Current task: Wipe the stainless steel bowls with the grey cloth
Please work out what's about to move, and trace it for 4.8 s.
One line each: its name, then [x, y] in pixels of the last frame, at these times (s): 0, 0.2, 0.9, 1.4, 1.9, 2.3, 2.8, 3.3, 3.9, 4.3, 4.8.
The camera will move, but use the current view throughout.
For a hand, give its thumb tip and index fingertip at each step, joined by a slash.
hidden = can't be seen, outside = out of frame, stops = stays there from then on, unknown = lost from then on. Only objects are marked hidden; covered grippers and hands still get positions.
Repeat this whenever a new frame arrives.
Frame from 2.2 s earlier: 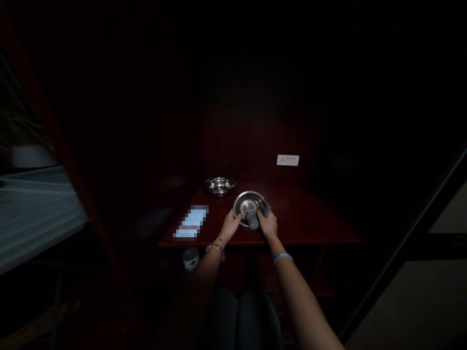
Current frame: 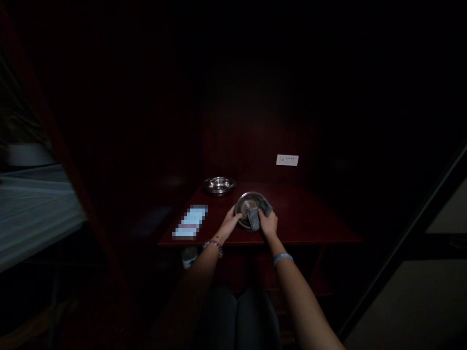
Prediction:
left hand: [243, 216]/[245, 205] [241, 215]/[245, 207] [247, 216]/[247, 211] [242, 217]/[244, 209] [240, 215]/[243, 208] [241, 213]/[243, 209] [243, 212]/[243, 209] [243, 213]/[243, 210] [243, 212]/[243, 209] [239, 205]/[244, 208] [239, 205]/[244, 208]

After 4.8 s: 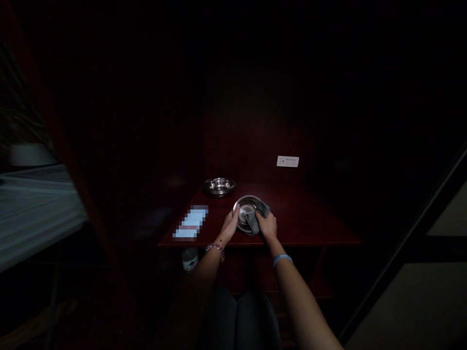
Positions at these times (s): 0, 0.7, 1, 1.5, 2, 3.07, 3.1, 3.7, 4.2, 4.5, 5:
left hand: [239, 206]/[245, 209] [239, 206]/[244, 210] [239, 206]/[245, 210] [239, 207]/[244, 210] [240, 208]/[244, 210] [240, 215]/[243, 212] stops

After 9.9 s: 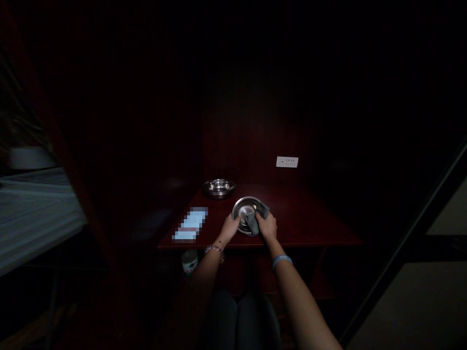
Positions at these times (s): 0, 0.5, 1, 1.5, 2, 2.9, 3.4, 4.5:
left hand: [240, 217]/[242, 212] [240, 218]/[242, 212] [240, 217]/[242, 213] [239, 217]/[242, 213] [243, 214]/[243, 209] [251, 219]/[243, 207] [244, 216]/[242, 204] [244, 217]/[241, 206]

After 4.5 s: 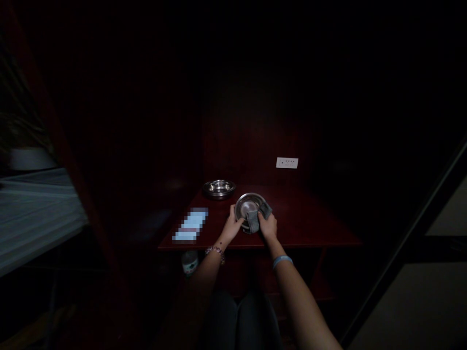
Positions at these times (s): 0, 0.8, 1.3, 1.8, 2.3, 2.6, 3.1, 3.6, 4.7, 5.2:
left hand: [245, 218]/[241, 207] [244, 213]/[242, 205] [248, 218]/[243, 205] [242, 215]/[243, 207] [247, 215]/[240, 202] [248, 218]/[242, 206] [242, 217]/[241, 205] [241, 214]/[242, 206] [236, 213]/[236, 209] [236, 214]/[237, 211]

